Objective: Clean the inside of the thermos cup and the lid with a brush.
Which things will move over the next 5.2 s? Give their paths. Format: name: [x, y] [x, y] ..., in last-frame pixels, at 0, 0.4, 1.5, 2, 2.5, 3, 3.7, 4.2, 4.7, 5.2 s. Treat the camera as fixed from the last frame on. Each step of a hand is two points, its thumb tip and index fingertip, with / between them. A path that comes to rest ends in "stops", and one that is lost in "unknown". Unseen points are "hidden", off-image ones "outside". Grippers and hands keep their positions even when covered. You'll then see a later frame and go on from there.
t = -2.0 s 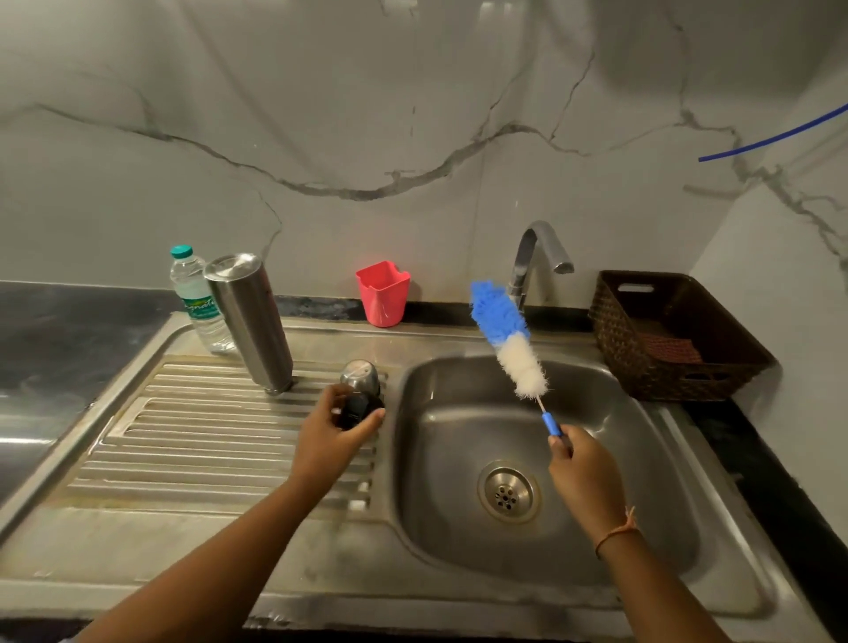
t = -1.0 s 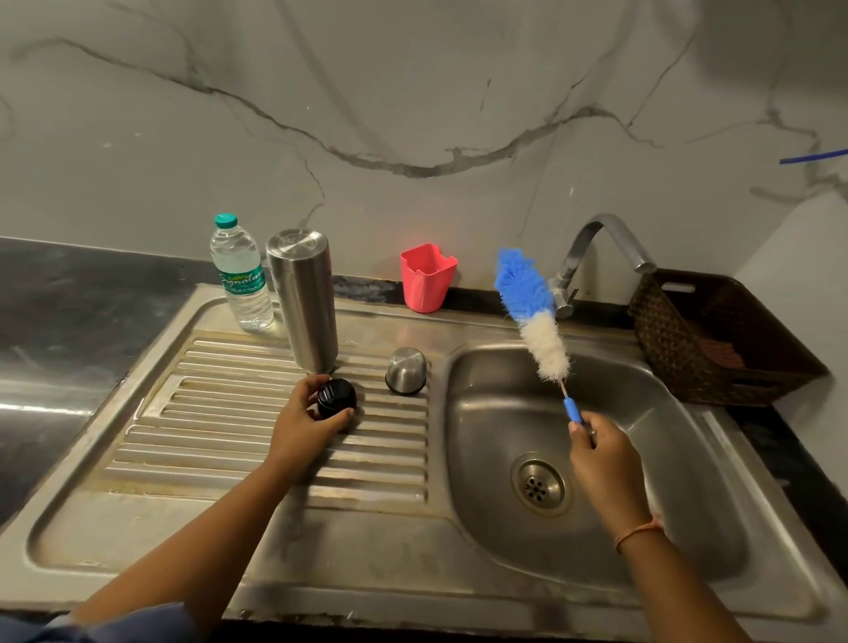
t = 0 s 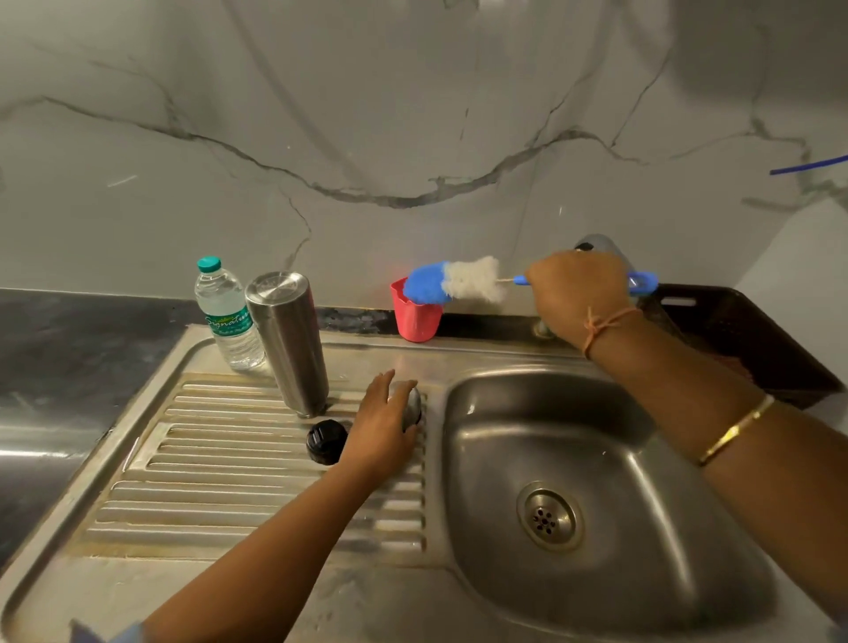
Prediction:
blue and white bottle brush: [477, 280] [459, 266] [563, 323] [589, 409] [590, 397] [593, 389] [590, 384] [607, 385] [655, 409] [630, 393]
steel thermos cup lid: [411, 406] [406, 399] [437, 377] [464, 353] [480, 350] [479, 335] [473, 346] [494, 354] [472, 351] [478, 364]
left hand: [415, 421]/[413, 374] [414, 419]/[416, 380] [426, 370]/[436, 381] [464, 339]/[481, 346] [499, 336]/[494, 339] [494, 324]/[490, 332] [488, 325]/[489, 342] [505, 331]/[506, 347] [479, 328]/[486, 341] [483, 355]/[482, 357]
right hand: [543, 284]/[543, 282] [502, 258]/[504, 254] [635, 380]/[626, 370] [692, 509]/[679, 479] [686, 442]/[667, 449] [680, 417]/[669, 435] [687, 421]/[678, 407] [687, 416]/[676, 410] [720, 429]/[714, 457] [696, 429]/[678, 428]

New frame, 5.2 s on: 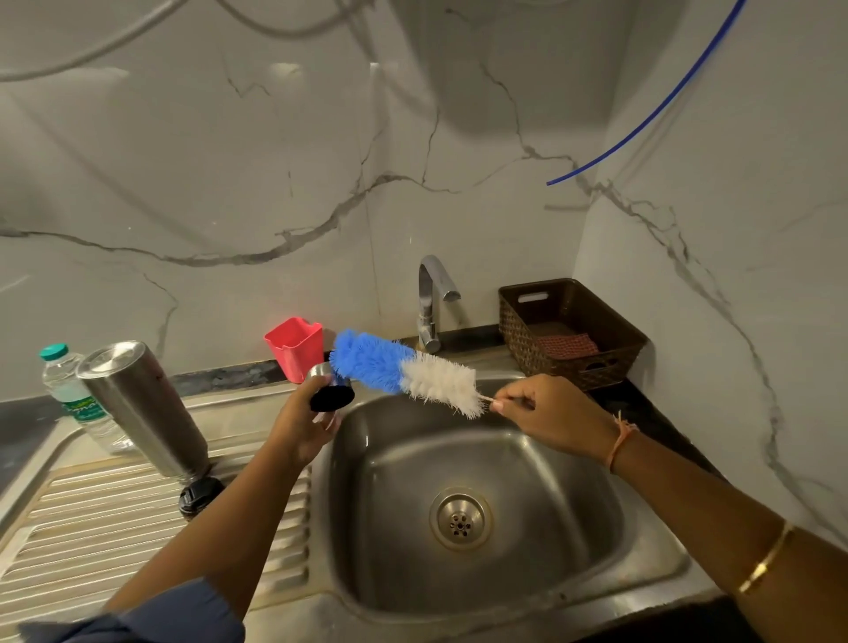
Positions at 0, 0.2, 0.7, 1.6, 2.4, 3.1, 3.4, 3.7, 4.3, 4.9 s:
blue and white bottle brush: [443, 382] [456, 393] [435, 394] [456, 374] [405, 395] [432, 389] [421, 378] [419, 391] [425, 419] [418, 404]
steel thermos cup lid: [330, 388] [325, 378] [334, 368] [373, 376] [357, 393] [358, 371] [380, 388] [367, 393] [319, 395] [325, 379]
left hand: [334, 379]/[334, 382] [325, 374]/[327, 378] [331, 349]/[348, 361] [360, 368]/[364, 355] [356, 367]/[368, 366] [340, 369]/[357, 374] [366, 386]/[378, 386] [358, 388]/[367, 391] [314, 368]/[330, 375] [339, 363]/[339, 375]
right hand: [493, 399]/[487, 403] [510, 414]/[500, 418] [486, 429]/[477, 423] [501, 393]/[501, 417] [451, 430]/[449, 449] [467, 425]/[465, 448] [456, 412]/[458, 439] [457, 425]/[457, 451] [474, 444]/[490, 466] [468, 456]/[478, 433]

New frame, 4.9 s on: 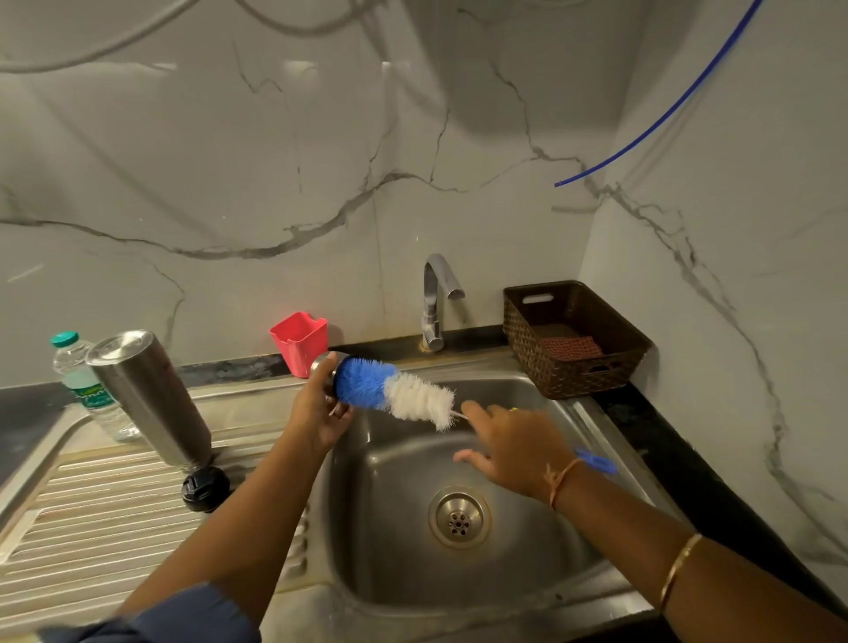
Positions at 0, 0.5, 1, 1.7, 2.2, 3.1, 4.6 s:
blue and white bottle brush: [420, 400] [416, 403] [412, 404] [458, 417] [425, 410] [355, 327] [298, 289]
steel thermos cup lid: [329, 374] [320, 377] [319, 372] [367, 439] [280, 448] [262, 452] [262, 452]
left hand: [342, 358]/[343, 370] [336, 358]/[334, 372] [329, 361]/[328, 372] [385, 457]/[360, 413] [295, 462]/[264, 433] [288, 534]/[291, 465] [294, 513]/[310, 506]
right hand: [468, 454]/[478, 431] [487, 425]/[490, 415] [466, 418]/[471, 442] [497, 433]/[514, 455] [455, 435]/[466, 455] [390, 342]/[398, 355] [296, 244]/[288, 245]

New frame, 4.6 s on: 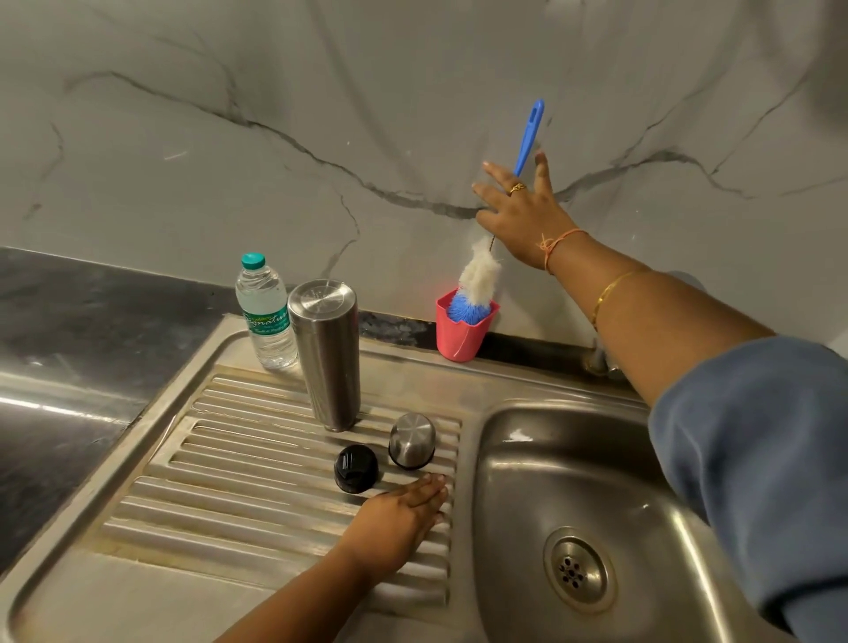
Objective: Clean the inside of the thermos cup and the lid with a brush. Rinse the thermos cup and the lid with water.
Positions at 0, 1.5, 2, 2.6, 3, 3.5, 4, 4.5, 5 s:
steel thermos bottle: [327, 355] [327, 355] [330, 356] [221, 427] [302, 558] [600, 556] [703, 491] [692, 458] [680, 452]
chrome faucet handle: [610, 357] [610, 357] [610, 357] [610, 357] [610, 357] [610, 357] [610, 357] [622, 355] [628, 357]
left hand: [442, 531]/[451, 519] [293, 479]/[301, 460] [351, 388]/[320, 329] [256, 427]/[211, 388] [318, 565]/[280, 534] [643, 570]/[568, 531] [646, 480]/[663, 550] [660, 354]/[638, 347] [637, 361]/[616, 338]
right hand: [514, 216]/[500, 214] [485, 437]/[487, 429] [530, 495]/[527, 493] [480, 468]/[469, 471] [457, 565]/[449, 570] [698, 575]/[656, 593] [710, 437]/[719, 436] [669, 396]/[680, 390] [659, 394]/[669, 381]

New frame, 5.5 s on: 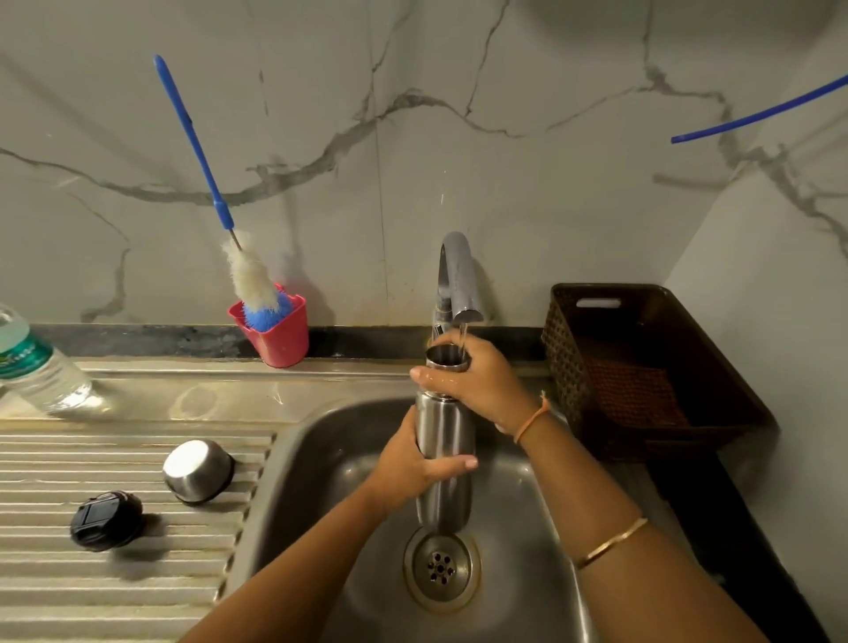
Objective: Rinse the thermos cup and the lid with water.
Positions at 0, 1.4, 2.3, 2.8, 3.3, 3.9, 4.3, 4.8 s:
steel thermos bottle: [445, 441] [465, 437] [459, 427] [441, 469] [441, 433] [436, 433] [465, 450] [445, 408]
left hand: [481, 462]/[451, 406] [499, 450]/[469, 392] [499, 457]/[453, 372] [386, 449]/[401, 482] [412, 441]/[417, 483] [426, 401]/[438, 394] [471, 363]/[472, 371] [452, 316]/[428, 315]
right hand: [412, 374]/[425, 361] [428, 517]/[453, 447] [420, 490]/[452, 423] [467, 484]/[488, 425] [426, 383]/[455, 341] [440, 364]/[448, 332] [416, 457]/[478, 366] [395, 409]/[432, 336]

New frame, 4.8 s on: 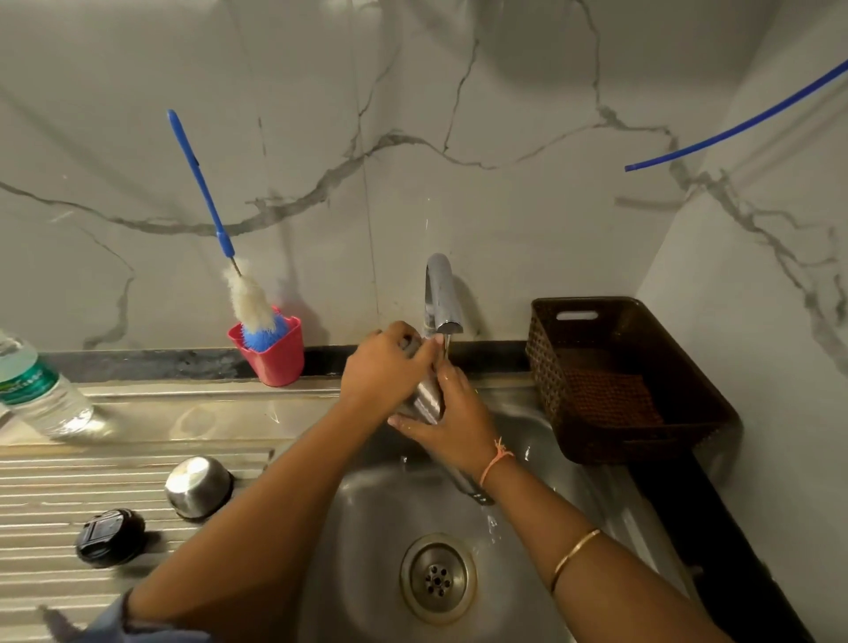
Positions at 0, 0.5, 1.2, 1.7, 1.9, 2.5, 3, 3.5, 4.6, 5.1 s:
steel thermos bottle: [435, 418] [410, 434] [391, 459] [435, 450] [430, 463] [456, 491] [465, 421] [437, 436] [436, 429] [400, 493]
left hand: [437, 331]/[415, 331] [390, 368]/[393, 377] [354, 491]/[382, 500] [461, 484]/[434, 427] [462, 473]/[428, 427] [475, 446]/[449, 434] [436, 406]/[458, 428] [415, 400]/[445, 463] [469, 509]/[412, 451] [339, 595]/[323, 534]
right hand: [386, 419]/[419, 350] [380, 459]/[387, 376] [393, 375]/[408, 374] [403, 372]/[418, 368] [417, 365]/[430, 369] [436, 383]/[441, 355] [522, 365]/[454, 386] [402, 367]/[426, 359] [385, 464]/[448, 408] [358, 522]/[401, 448]

